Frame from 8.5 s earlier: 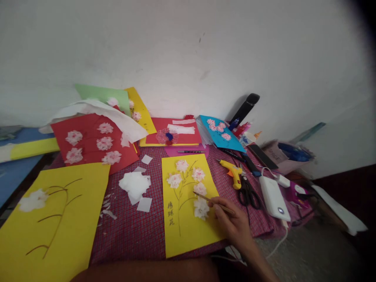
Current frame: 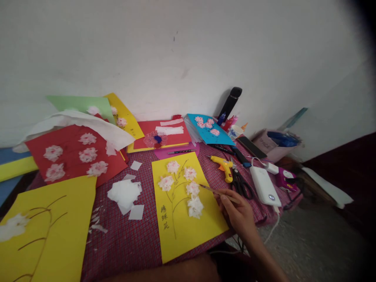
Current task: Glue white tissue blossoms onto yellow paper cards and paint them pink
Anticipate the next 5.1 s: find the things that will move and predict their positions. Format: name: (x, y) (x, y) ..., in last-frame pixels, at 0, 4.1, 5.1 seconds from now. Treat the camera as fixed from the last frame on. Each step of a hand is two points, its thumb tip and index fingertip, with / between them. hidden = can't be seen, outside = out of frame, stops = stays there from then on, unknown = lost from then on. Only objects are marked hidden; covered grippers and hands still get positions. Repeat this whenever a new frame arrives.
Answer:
thin paintbrush: (220, 193) (220, 198) (213, 191)

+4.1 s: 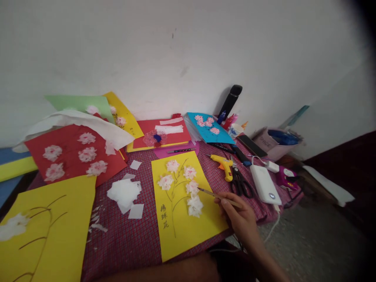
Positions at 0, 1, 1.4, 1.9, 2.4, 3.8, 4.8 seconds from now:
thin paintbrush: (220, 197) (213, 190) (217, 190) (210, 189) (221, 199) (213, 198) (214, 198)
right hand: (222, 199)/(219, 196) (213, 192)/(210, 189) (217, 193)/(214, 189) (210, 190)/(208, 188) (221, 200)/(218, 197) (216, 200)/(213, 197) (215, 200)/(213, 197)

